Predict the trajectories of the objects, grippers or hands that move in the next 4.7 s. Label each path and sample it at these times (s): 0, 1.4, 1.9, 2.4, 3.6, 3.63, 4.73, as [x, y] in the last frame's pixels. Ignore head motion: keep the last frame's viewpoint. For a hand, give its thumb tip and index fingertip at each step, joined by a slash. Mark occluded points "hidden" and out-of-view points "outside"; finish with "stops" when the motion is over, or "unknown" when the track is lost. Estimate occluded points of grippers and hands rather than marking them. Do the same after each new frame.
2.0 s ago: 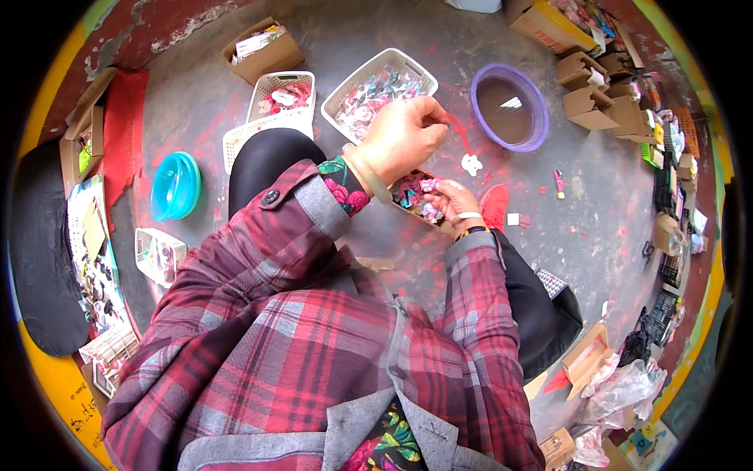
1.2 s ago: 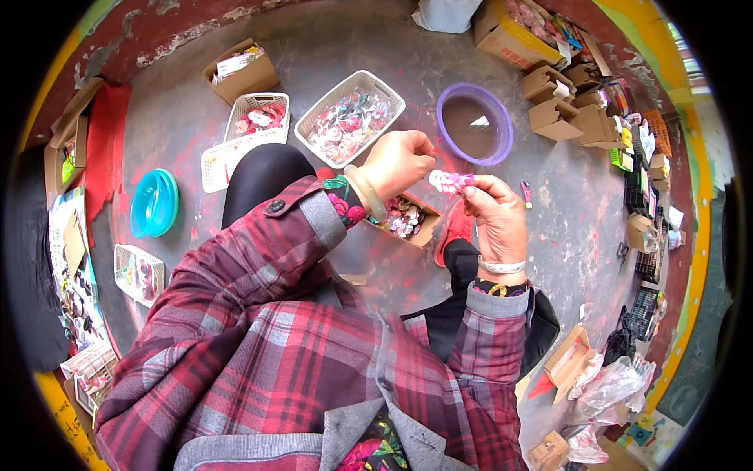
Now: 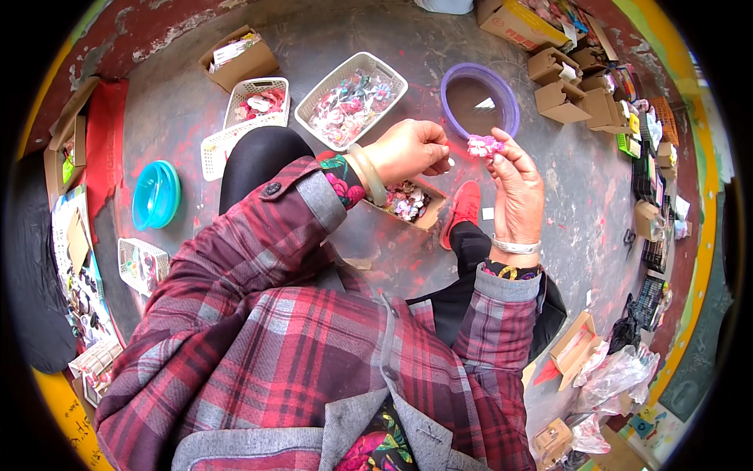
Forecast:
pink flower hair clip: [484, 146] [462, 154] [463, 159] [463, 161] [463, 158] [463, 158] [457, 172]
small clear plastic bag: [449, 162] [444, 167] [448, 171] [447, 162] [451, 173] [450, 172] [451, 182]
left hand: [446, 149]/[446, 154] [435, 152]/[442, 142] [444, 155]/[452, 134] [442, 147]/[436, 131] [447, 158]/[440, 167] [447, 158]/[440, 167] [448, 164]/[446, 176]
right hand: [497, 157]/[497, 147] [480, 162]/[475, 149] [482, 163]/[477, 154] [484, 166]/[479, 157] [473, 164]/[473, 162] [473, 165]/[473, 162] [466, 179]/[473, 181]

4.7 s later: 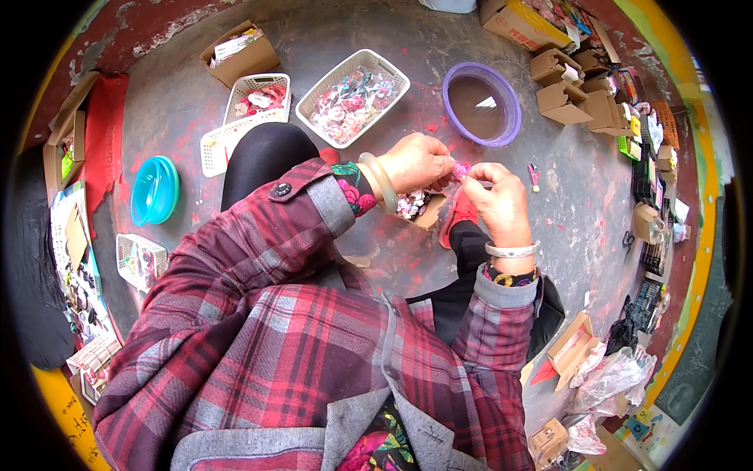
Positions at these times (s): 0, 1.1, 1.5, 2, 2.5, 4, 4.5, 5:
pink flower hair clip: [459, 172] [469, 173] [468, 176] [467, 179] [465, 183] [467, 193] [458, 175] [460, 169]
small clear plastic bag: [453, 181] [455, 184] [457, 186] [459, 187] [463, 186] [472, 179] [464, 168] [463, 159]
left hand: [450, 163]/[448, 176] [456, 168]/[450, 179] [458, 166]/[455, 179] [456, 169]/[453, 181] [456, 168]/[453, 180] [470, 178]/[478, 179] [463, 152]/[466, 163] [462, 143]/[467, 147]
right hand: [468, 179]/[475, 181] [466, 179]/[467, 162] [473, 174]/[471, 165] [463, 181]/[472, 169] [471, 172]/[471, 169] [512, 151]/[495, 147] [486, 149]/[477, 149] [488, 151]/[478, 153]

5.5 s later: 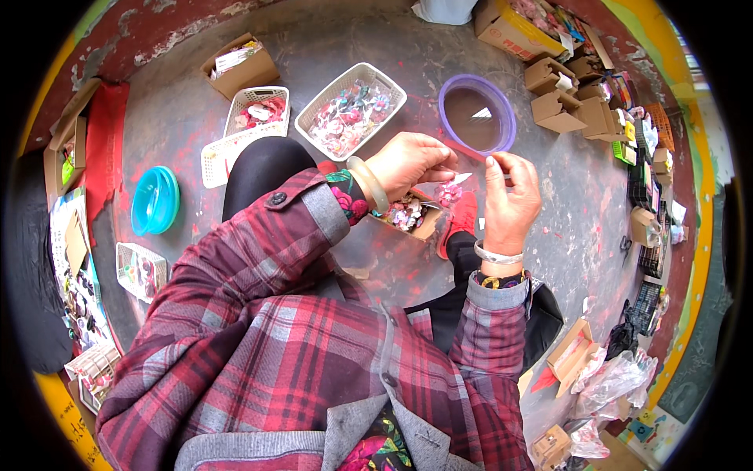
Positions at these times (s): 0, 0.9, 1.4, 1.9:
pink flower hair clip: [447, 193] [439, 191] [434, 191] [422, 172]
small clear plastic bag: [454, 180] [446, 203] [439, 187] [427, 164]
thin red adhesive backing strip: [466, 151] [470, 164] [472, 171] [482, 177]
left hand: [445, 150]/[455, 158] [454, 178]/[456, 171] [447, 166]/[451, 168] [427, 135]/[434, 138]
right hand: [489, 161]/[493, 157] [463, 172]/[467, 170] [484, 169]/[482, 167] [505, 174]/[504, 172]

